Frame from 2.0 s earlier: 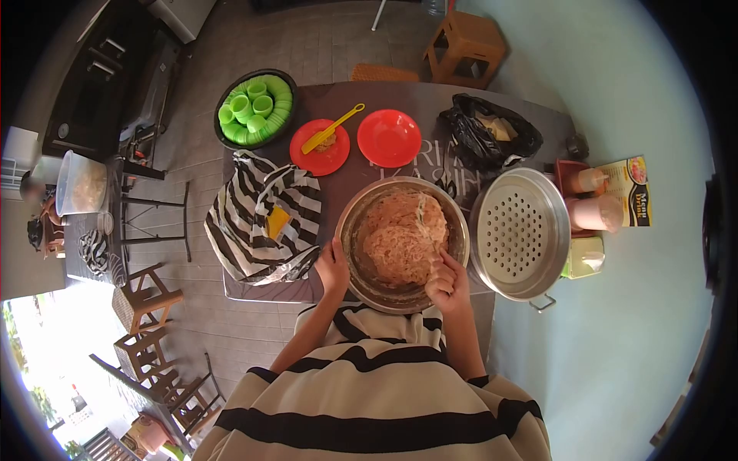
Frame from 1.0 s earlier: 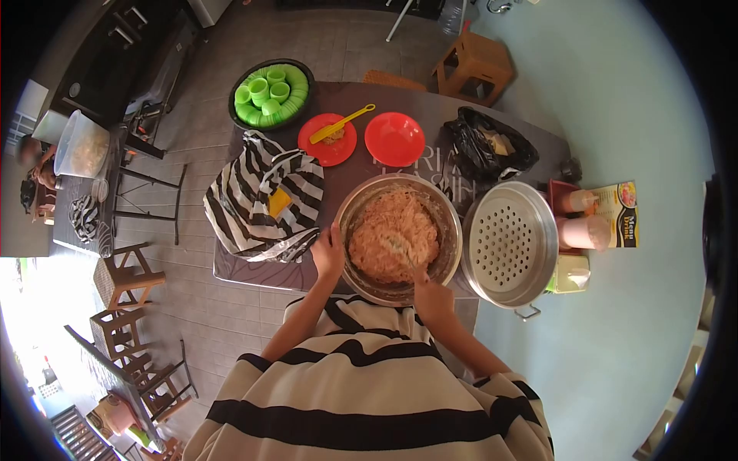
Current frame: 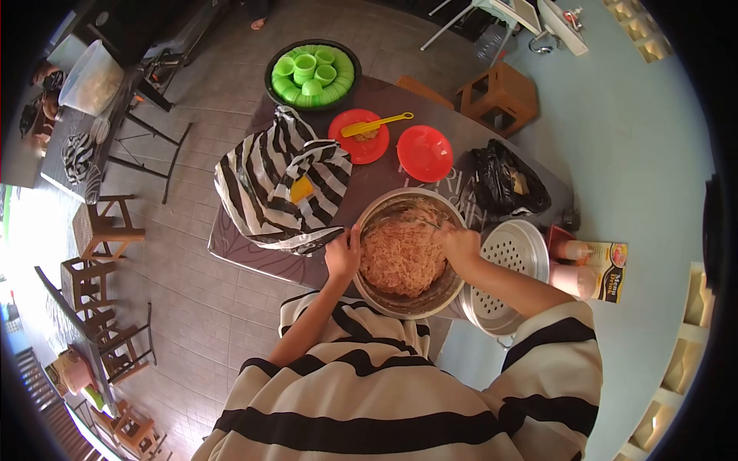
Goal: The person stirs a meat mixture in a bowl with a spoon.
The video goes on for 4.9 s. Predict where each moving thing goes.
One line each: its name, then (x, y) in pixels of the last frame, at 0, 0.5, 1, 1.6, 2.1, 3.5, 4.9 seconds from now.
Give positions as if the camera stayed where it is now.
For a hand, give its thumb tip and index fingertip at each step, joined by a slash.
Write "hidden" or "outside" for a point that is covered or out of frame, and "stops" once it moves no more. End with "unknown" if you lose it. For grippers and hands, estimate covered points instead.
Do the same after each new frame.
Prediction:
large metal mixing spoon: (431, 225) (453, 253) (432, 293) (382, 271) (427, 284) (412, 288) (417, 291)
right hand: (443, 235)/(448, 234) (468, 263)/(472, 265) (438, 297)/(448, 301) (386, 268)/(395, 278) (439, 295)/(444, 305) (424, 316)/(428, 311) (427, 306)/(428, 308)

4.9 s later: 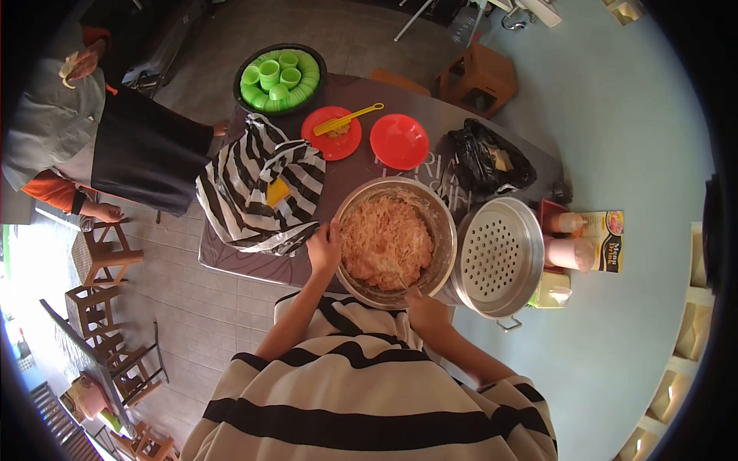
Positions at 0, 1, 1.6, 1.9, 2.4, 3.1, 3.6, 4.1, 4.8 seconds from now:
large metal mixing spoon: (402, 280) (438, 242) (419, 281) (401, 290) (376, 266) (431, 273) (437, 262) (399, 232) (439, 250)
right hand: (413, 294)/(416, 296) (454, 257)/(452, 255) (419, 295)/(430, 296) (395, 304)/(404, 302) (380, 266)/(395, 275) (443, 281)/(445, 291) (443, 287)/(449, 293) (406, 256)/(409, 253) (453, 278)/(456, 278)

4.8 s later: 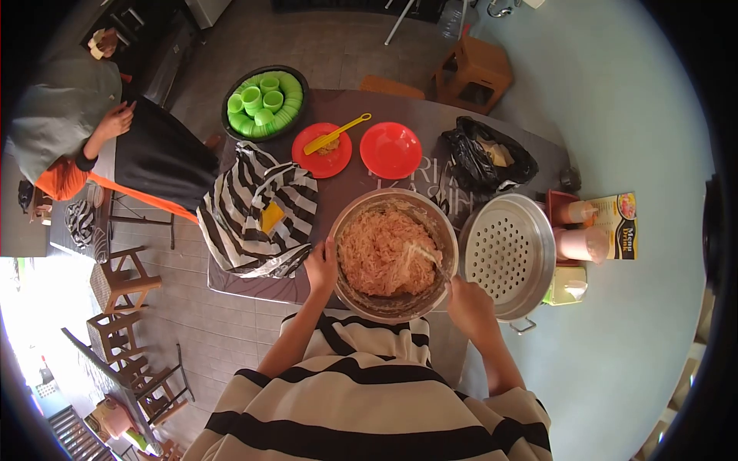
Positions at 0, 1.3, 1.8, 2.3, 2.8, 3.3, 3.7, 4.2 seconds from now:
large metal mixing spoon: (434, 260) (405, 269) (389, 269) (384, 267) (377, 253) (373, 248) (372, 244) (370, 241)
small metal spoon: hidden hidden hidden hidden hidden (437, 198) (433, 194) (444, 234)
left hand: (330, 238)/(328, 252) (330, 239)/(328, 249) (376, 303)/(388, 282) (369, 289)/(381, 280) (358, 280)/(371, 268) (356, 275)/(364, 262) (355, 272)/(366, 258) (351, 265)/(367, 247)
right hand: (450, 288)/(454, 288) (429, 295)/(440, 296) (381, 308)/(390, 297) (463, 247)/(470, 244) (458, 244)/(466, 240) (428, 217)/(429, 217) (440, 212)/(441, 210) (462, 243)/(460, 244)

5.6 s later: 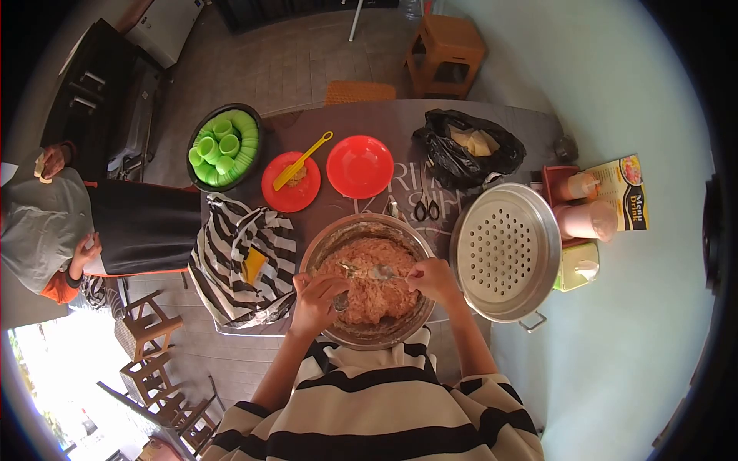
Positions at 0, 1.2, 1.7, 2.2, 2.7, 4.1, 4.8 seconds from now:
large metal mixing spoon: (345, 282) (348, 280) (348, 282) (344, 293) (342, 299) (345, 296) (352, 301)
small metal spoon: (394, 274) (391, 285) (388, 282) (385, 283) (365, 261) (163, 269) hidden
left hand: (328, 302)/(345, 289) (331, 300)/(347, 287) (332, 300)/(347, 287) (334, 317)/(342, 307) (331, 330)/(337, 319) (272, 322)/(274, 311) (342, 340)/(348, 332)
right hand: (411, 282)/(410, 280) (410, 291)/(411, 293) (405, 293)/(405, 293) (405, 298)/(400, 293) (385, 282)/(379, 279) (162, 258)/(169, 258) (349, 317)/(358, 316)

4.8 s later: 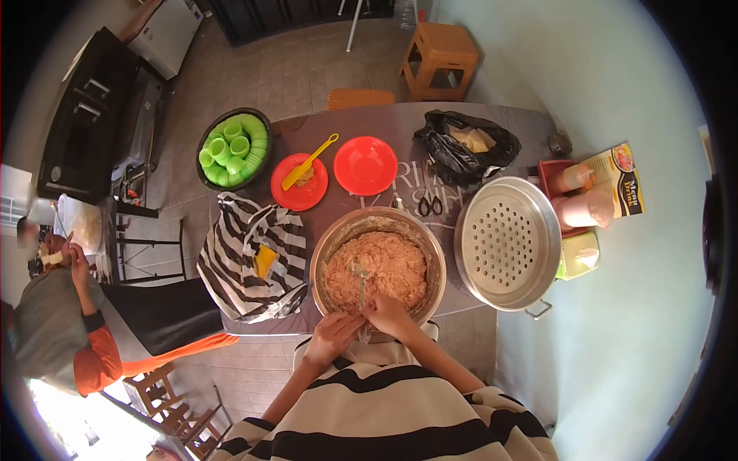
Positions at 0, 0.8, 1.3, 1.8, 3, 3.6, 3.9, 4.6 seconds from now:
large metal mixing spoon: (363, 290) (409, 262) (362, 291) (399, 264) (356, 317) (392, 287) (413, 275) (387, 308)
left hand: (355, 330)/(361, 320) (334, 319)/(326, 301) (333, 320)/(325, 301) (345, 327)/(337, 308) stops
right hand: (361, 307)/(370, 306) (423, 267)/(425, 263) (385, 309)/(385, 302) (436, 276)/(438, 276) (362, 324)/(380, 320) (412, 289)/(424, 296) (430, 287)/(435, 300) (391, 327)/(395, 323)

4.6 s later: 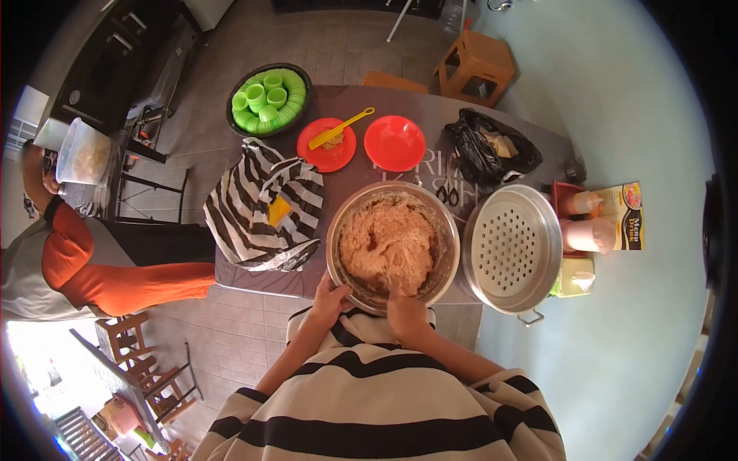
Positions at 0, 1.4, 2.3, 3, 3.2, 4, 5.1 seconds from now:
large metal mixing spoon: (394, 280) (435, 257) (387, 229) (417, 260) (430, 271) (388, 246) (402, 224)
right hand: (396, 299)/(399, 297) (455, 284)/(462, 287) (402, 248)/(401, 244) (443, 277)/(454, 272) (456, 281)/(462, 282) (415, 274)/(413, 266) (419, 244)/(418, 240)

